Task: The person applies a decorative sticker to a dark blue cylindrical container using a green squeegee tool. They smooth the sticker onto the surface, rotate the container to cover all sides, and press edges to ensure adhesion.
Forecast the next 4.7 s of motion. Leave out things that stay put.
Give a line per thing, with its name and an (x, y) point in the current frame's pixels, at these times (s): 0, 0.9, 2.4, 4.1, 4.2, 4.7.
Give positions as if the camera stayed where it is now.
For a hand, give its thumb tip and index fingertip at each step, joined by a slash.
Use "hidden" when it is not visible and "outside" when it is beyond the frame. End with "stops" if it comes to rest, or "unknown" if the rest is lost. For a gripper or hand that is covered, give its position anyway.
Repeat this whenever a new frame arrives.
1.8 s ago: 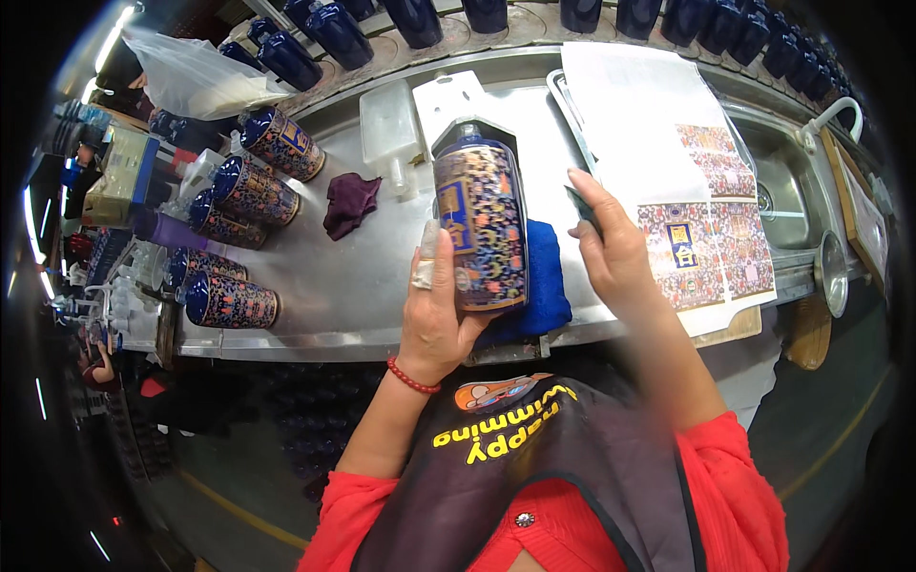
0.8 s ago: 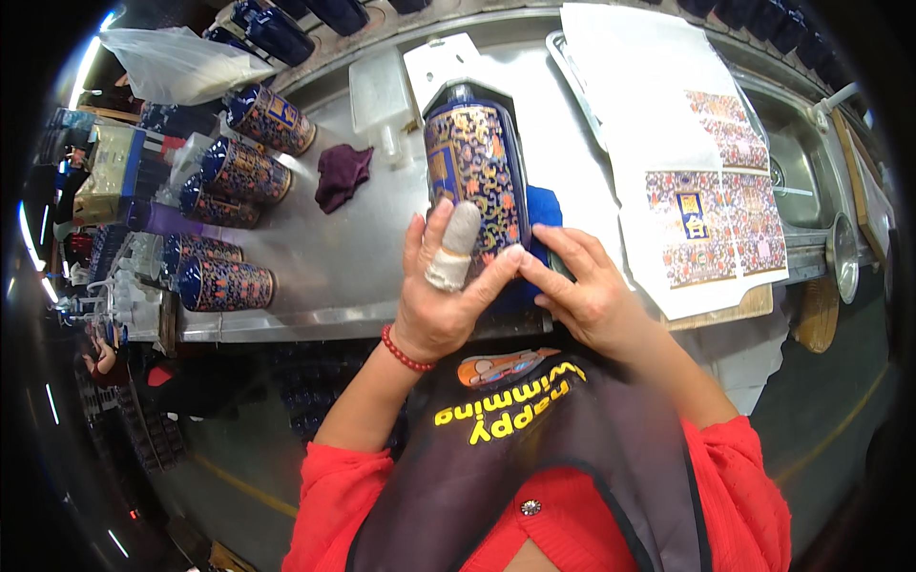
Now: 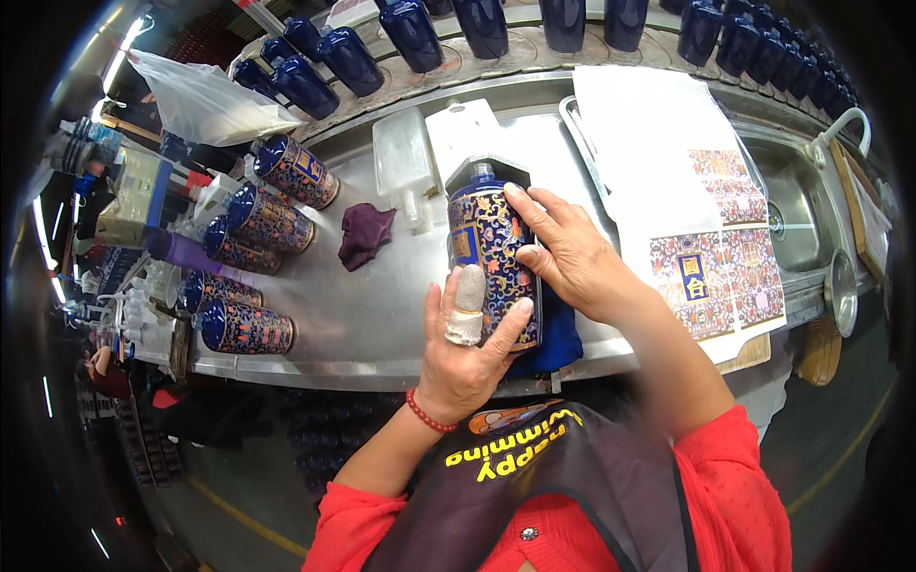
green squeegee: (540, 240) (578, 227) hidden (589, 283) (570, 282) (554, 308)
left hand: (516, 344)/(527, 303) (525, 356)/(556, 339) (532, 277)/(492, 188) (533, 369)/(491, 284) (527, 365)/(479, 283) (521, 347)/(473, 279)
right hand: (524, 254)/(517, 190) (563, 231)/(557, 176) (564, 330)/(545, 276) (576, 270)/(576, 249) (560, 268)/(561, 252) (555, 288)/(561, 279)

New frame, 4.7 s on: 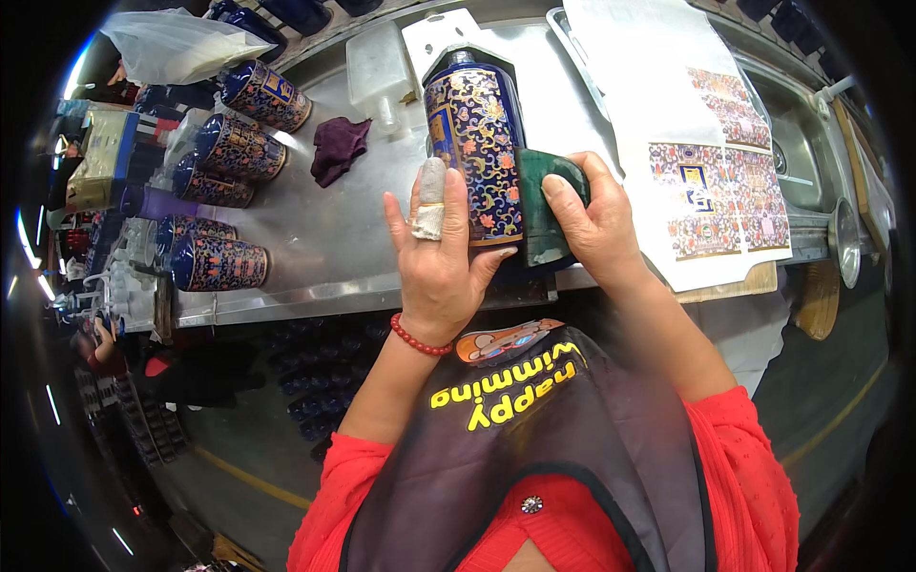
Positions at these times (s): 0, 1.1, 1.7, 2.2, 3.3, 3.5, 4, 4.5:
green squeegee: (547, 206) (546, 98) (530, 73) (508, 240) (512, 43) (494, 226) (545, 93) (532, 102)
left hand: (512, 251)/(454, 171) (508, 250)/(430, 172) (510, 254)/(433, 167) (509, 253)/(432, 168) (507, 254)/(441, 176) (511, 256)/(433, 177) (487, 241)/(420, 137) (469, 133)/(448, 81)
right hand: (548, 183)/(554, 176) (536, 84)/(536, 82) (518, 127)/(511, 109) (519, 198)/(507, 190) (505, 106)/(508, 90) (491, 191)/(489, 167) (536, 94)/(540, 86) (529, 76)/(529, 74)

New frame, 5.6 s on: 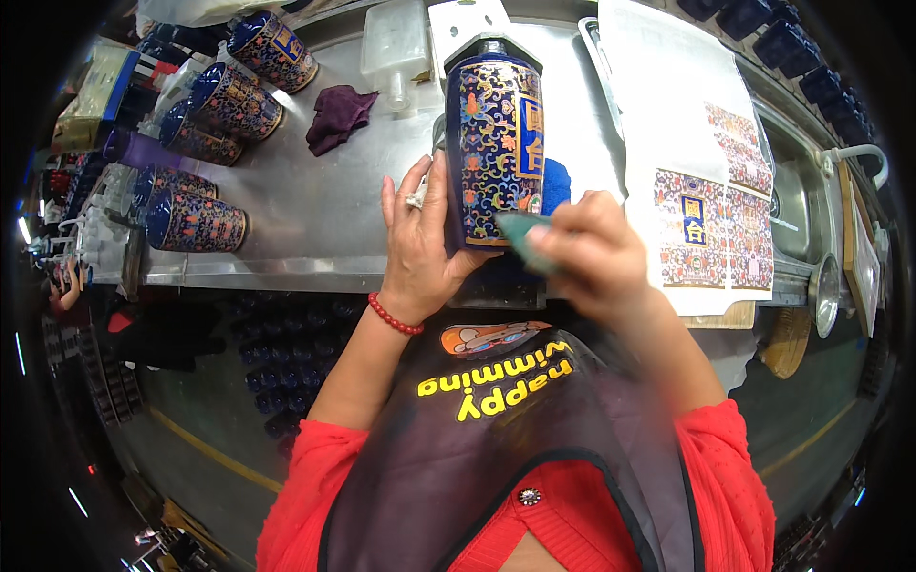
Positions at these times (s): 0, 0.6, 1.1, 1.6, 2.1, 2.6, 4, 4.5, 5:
dark blue patterned bottle: (495, 150) (497, 149) (499, 148) (502, 142) (498, 148) (491, 146) (466, 158) (459, 161) (456, 162)
green squeegee: (524, 237) (484, 318) (539, 224) (498, 210) (574, 209) (539, 222) hidden hidden hidden
left hand: (506, 257)/(433, 154) (504, 251)/(439, 149) (516, 249)/(441, 143) (505, 246)/(452, 149) (510, 246)/(441, 147) (507, 252)/(439, 148) (473, 256)/(406, 165) (464, 258)/(399, 170) (463, 262)/(398, 175)
right hand: (535, 275)/(527, 259) (523, 291)/(518, 277) (541, 200)/(555, 189) (500, 195)/(519, 174) (573, 181)/(578, 175) (541, 210)/(550, 192) (750, 142)/(735, 116) (764, 137)/(753, 119) (745, 119)/(730, 106)

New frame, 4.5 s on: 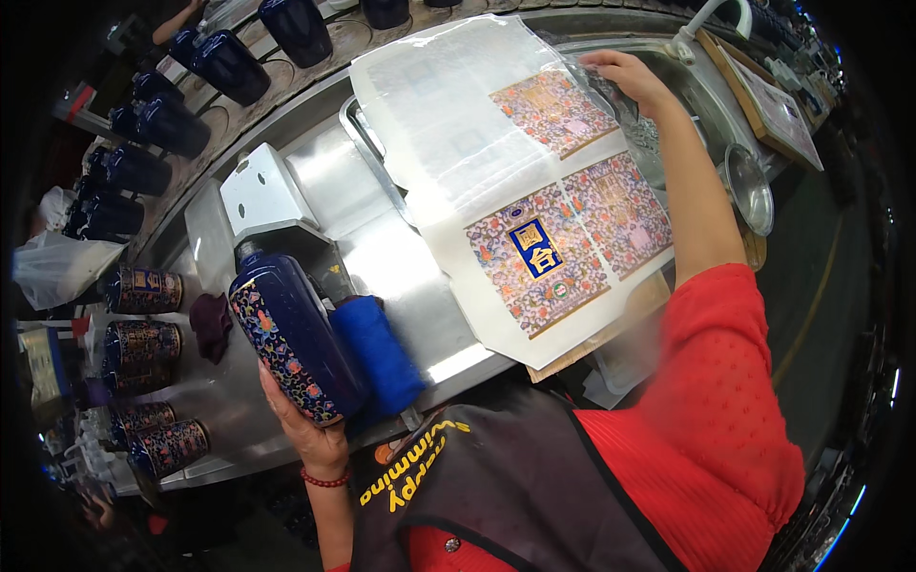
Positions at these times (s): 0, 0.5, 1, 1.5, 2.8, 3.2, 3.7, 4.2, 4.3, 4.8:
dark blue patterned bottle: (296, 337) (296, 338) (302, 336) (304, 331) (305, 322) (316, 314) (321, 309) (318, 309) (313, 319) (317, 323)
floral decal sticker: (554, 113) (554, 113) (553, 95) (552, 82) (418, 88) (169, 439) outside outside outside (252, 480)
left hand: (340, 415)/(262, 369) (342, 417)/(264, 372) (347, 416)/(262, 374) (347, 404)/(272, 360) (358, 393)/(272, 350) (370, 387)/(279, 345) (368, 393)/(280, 340) (370, 391)/(280, 339) (367, 402)/(266, 348) (229, 377)/(237, 370)
right hand: (598, 76)/(577, 66) (567, 73)/(547, 69) (555, 69)/(573, 61) (537, 55)/(538, 50) (429, 54)/(440, 44) (363, 106)/(395, 86) (275, 234)/(307, 193) (251, 331)/(283, 287) (243, 363)/(274, 317) (273, 331)/(300, 317)

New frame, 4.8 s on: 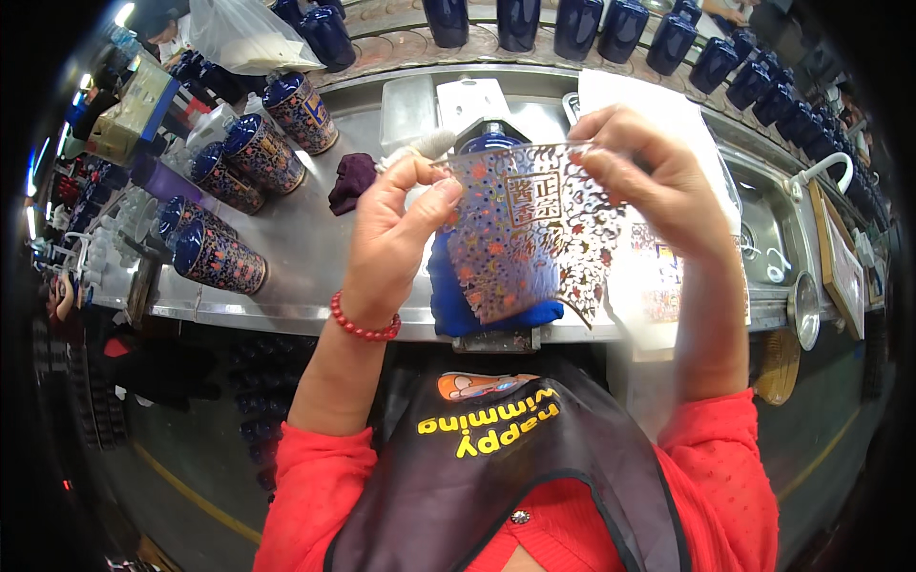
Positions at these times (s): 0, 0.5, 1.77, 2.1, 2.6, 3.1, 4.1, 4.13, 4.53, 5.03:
dark blue patterned bottle: (498, 222) (498, 222) (517, 219) (517, 217) (518, 217) (509, 221) (520, 217) stops
green squeegee: hidden hidden (598, 247) (599, 250) (597, 246) (591, 239) (601, 253) (602, 253) (604, 215) (569, 289)
floral decal sticker: (532, 229) (518, 220) (534, 209) (532, 209) (532, 208) (519, 212) (530, 213) (529, 214) (498, 212) (510, 216)
left hand: (449, 187)/(456, 189) (461, 166)/(463, 182) (516, 254)/(480, 174) (516, 255)/(477, 173) (516, 258)/(478, 174) (486, 287)/(452, 201) (511, 295)/(477, 208) (510, 295)/(476, 208) (505, 318)/(454, 215) (481, 276)/(463, 208)
right hand: (581, 163)/(590, 172) (552, 163)/(548, 172) (584, 197)/(572, 192) (584, 196)/(574, 189) (586, 196)/(576, 193) (587, 191)/(566, 197) (585, 212)/(588, 212) (585, 213)/(589, 213) (577, 218)/(578, 180) (544, 333)/(526, 282)

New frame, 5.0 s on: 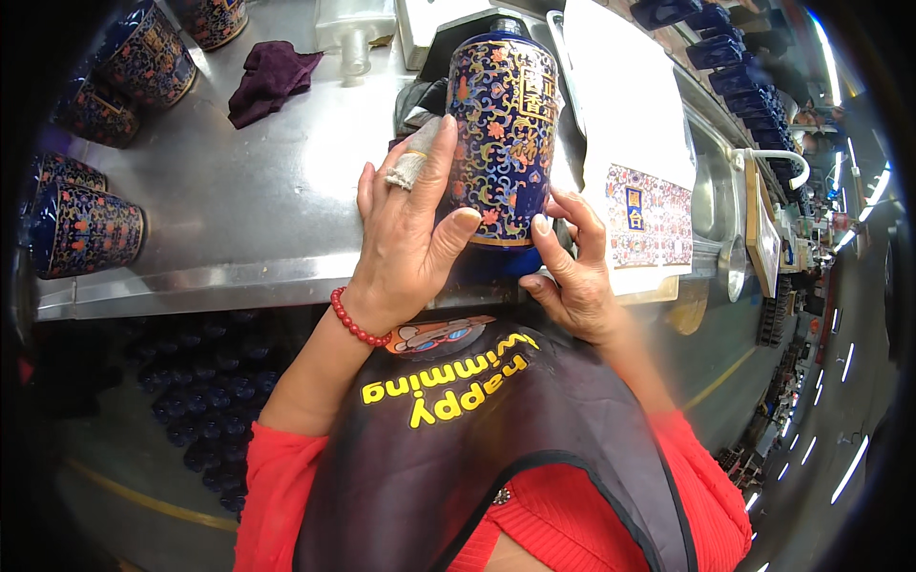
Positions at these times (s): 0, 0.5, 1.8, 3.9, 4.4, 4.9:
green squeegee: (563, 236) (589, 235) (577, 219) (575, 101) (576, 94) (577, 94)
left hand: (484, 223)/(451, 122) (489, 246)/(433, 149) (519, 248)/(436, 127) (476, 155)/(443, 72) (510, 142)/(476, 55) (524, 149)/(481, 54)
right hand: (519, 279)/(520, 226) (538, 241)/(579, 171) (526, 267)/(523, 210) (523, 146)/(526, 64) stops

